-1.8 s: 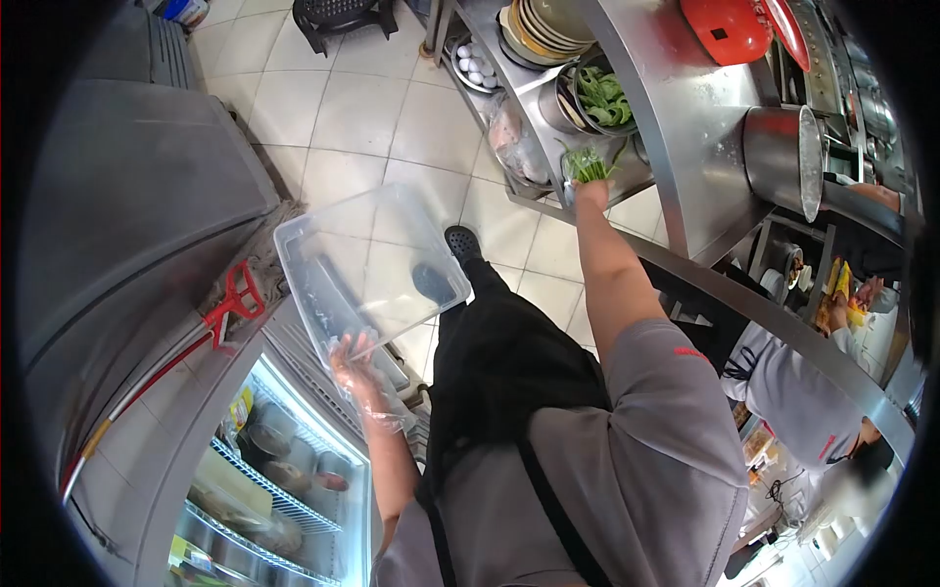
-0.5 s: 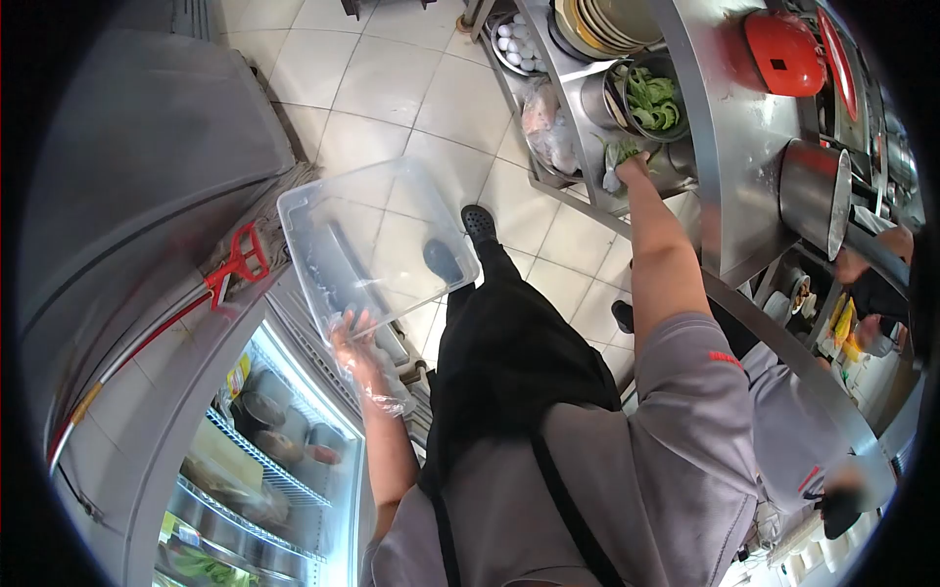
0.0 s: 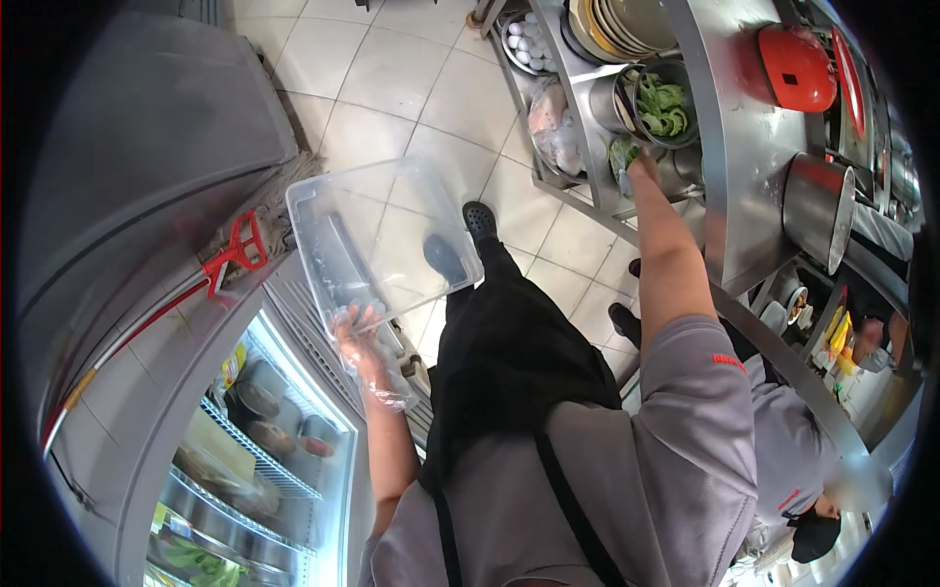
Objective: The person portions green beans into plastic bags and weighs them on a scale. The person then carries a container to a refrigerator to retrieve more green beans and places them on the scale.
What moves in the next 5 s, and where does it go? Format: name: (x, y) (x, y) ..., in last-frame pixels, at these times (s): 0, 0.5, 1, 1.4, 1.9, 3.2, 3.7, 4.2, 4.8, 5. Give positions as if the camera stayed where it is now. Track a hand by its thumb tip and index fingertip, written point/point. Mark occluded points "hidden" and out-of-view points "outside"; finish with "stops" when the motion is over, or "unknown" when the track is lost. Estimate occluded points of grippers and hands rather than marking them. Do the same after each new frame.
clear plastic container: (383, 247) (381, 248) (379, 251) (378, 262) (374, 268) (395, 437) (497, 513) (508, 528) (522, 539) (524, 515)
bunch of green beans: (626, 154) hidden hidden hidden hidden (333, 424) (421, 528) (464, 551) (487, 567) (493, 566)
left hand: (344, 321)/(340, 313) (343, 323)/(341, 316) (344, 328)/(341, 320) (340, 335)/(337, 327) (338, 340)/(332, 336) (423, 500)/(415, 492) (553, 524)/(549, 518) (543, 534)/(544, 526) (545, 542)/(540, 539) (552, 517)/(548, 513)
right hand: (638, 155)/(640, 160) (640, 153)/(640, 157) (634, 163)/(636, 168) (640, 146)/(644, 155) (648, 152)/(654, 161) (363, 438)/(355, 425) (435, 528)/(436, 520) (470, 550)/(471, 544) (489, 567)/(489, 562) (496, 565)/(495, 562)

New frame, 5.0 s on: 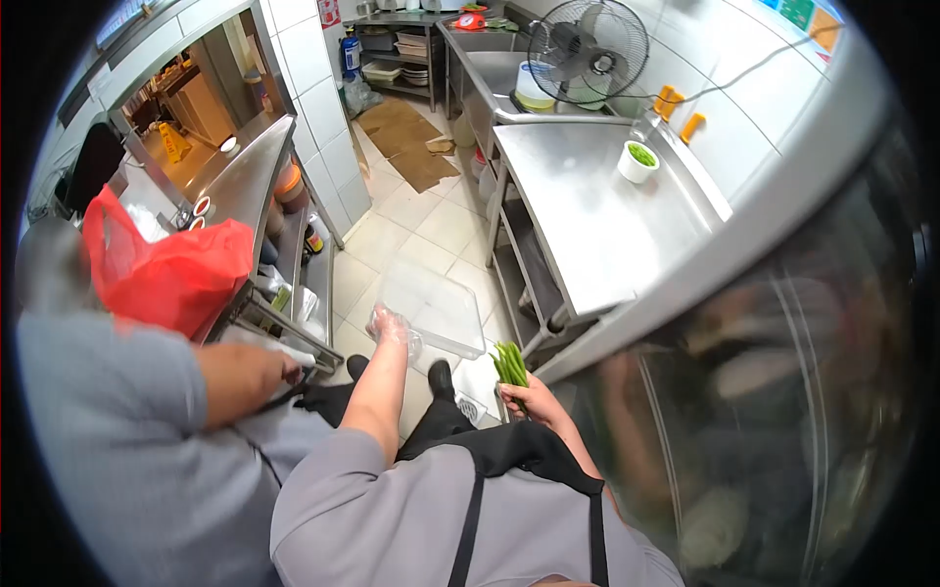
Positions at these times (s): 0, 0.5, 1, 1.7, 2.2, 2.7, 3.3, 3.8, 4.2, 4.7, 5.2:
clear plastic container: (429, 308) (392, 228) (400, 130) (381, 43) (377, 24) (390, 5) (404, 2) (405, 3) (408, 3) (410, 4) outside
bunch of green beans: (511, 371) (477, 210) (453, 100) (419, 47) (455, 18) (478, 4) (476, 12) stops
left hand: (377, 302)/(385, 304) (365, 229)/(369, 235) (378, 137)/(380, 140) (371, 55)/(370, 56) (366, 31)/(365, 37) (371, 12)/(371, 15) (382, 6)/(385, 7) (383, 7)/(387, 8) (385, 7)/(389, 8) (386, 7)/(390, 9) outside/(403, 2)
right hand: (502, 388)/(503, 384) (462, 204)/(466, 208) (441, 91)/(442, 96) (412, 40)/(411, 43) (446, 14)/(448, 15) (471, 4)/(477, 3) (469, 11)/(479, 5) (463, 9)/(480, 2) (462, 6)/(479, 2) (461, 4)/outside outside

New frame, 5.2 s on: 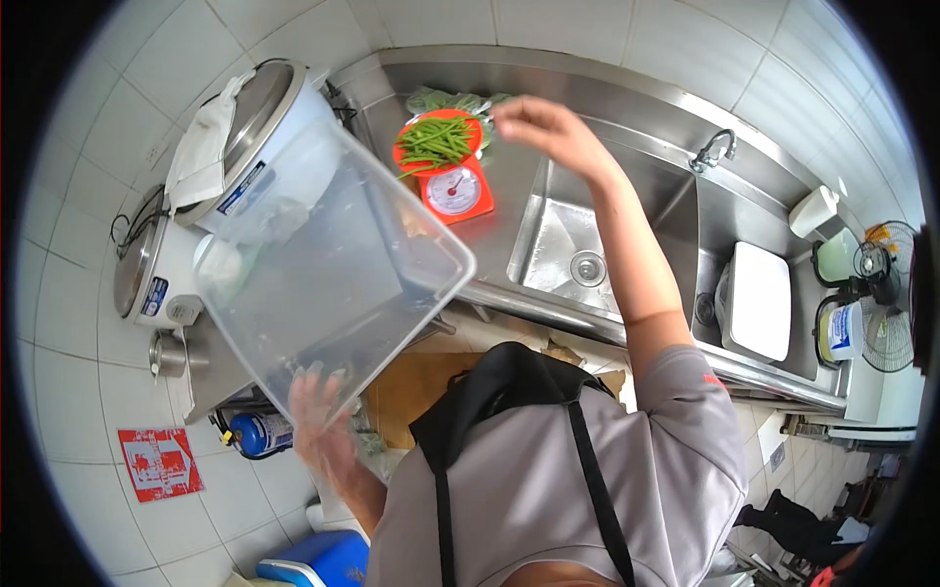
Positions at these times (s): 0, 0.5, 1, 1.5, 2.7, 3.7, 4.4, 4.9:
clear plastic container: (332, 271) (765, 225) hidden hidden hidden hidden hidden hidden
left hand: (314, 418)/(304, 375) (604, 263)/(614, 243) (651, 248)/(659, 242) (477, 305)/(484, 288) (588, 304)/(589, 305) (402, 156)/(398, 152) (403, 163)/(404, 156) (392, 161)/(391, 156)
right hand: (506, 131)/(497, 115) (821, 326)/(826, 282) unknown

